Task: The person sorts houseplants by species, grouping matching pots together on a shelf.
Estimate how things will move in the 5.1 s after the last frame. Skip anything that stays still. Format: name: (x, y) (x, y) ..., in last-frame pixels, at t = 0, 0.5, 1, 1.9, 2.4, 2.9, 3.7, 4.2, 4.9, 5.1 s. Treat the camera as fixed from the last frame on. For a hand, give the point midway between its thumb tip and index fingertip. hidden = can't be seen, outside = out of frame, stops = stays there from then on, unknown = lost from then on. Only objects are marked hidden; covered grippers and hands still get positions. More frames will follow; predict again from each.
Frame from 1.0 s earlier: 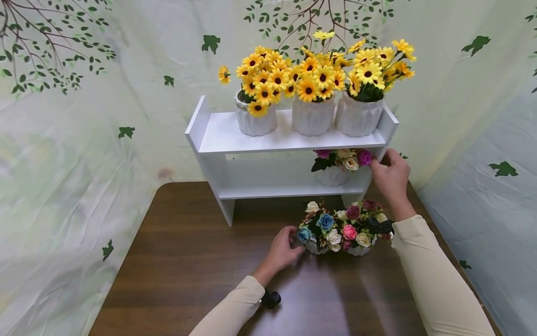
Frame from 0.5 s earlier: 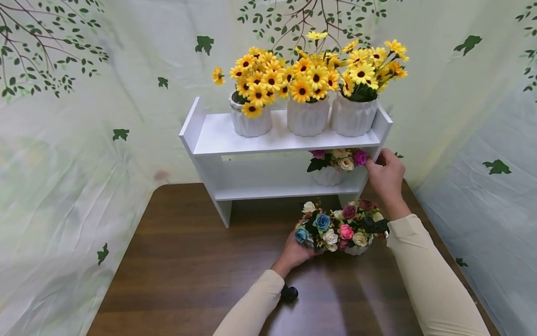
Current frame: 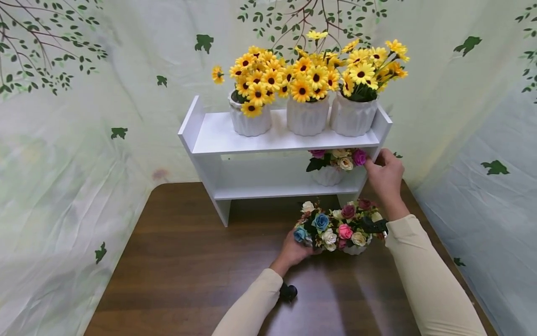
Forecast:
white pot of blue, pink and white roses: (320, 231) (315, 233) (282, 236) (275, 177) (278, 170) (280, 167) stops
left hand: (308, 234) (302, 237) (270, 238) (264, 180) (271, 177) (273, 169) (278, 166) (273, 208) (318, 240) (329, 239)

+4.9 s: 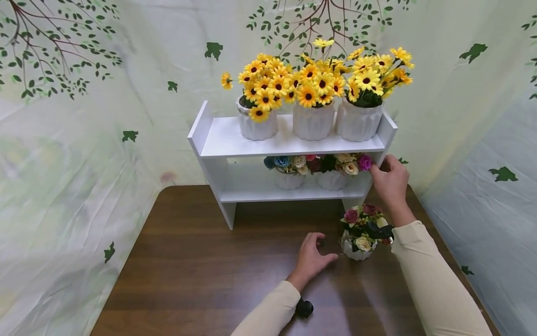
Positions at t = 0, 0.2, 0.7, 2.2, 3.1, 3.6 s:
white pot of mauve and cream roses: (362, 232) (362, 232) (363, 231) (300, 234) (229, 190) (240, 178)
left hand: (323, 245) (334, 243) (349, 240) (290, 245) (229, 199) (239, 184)

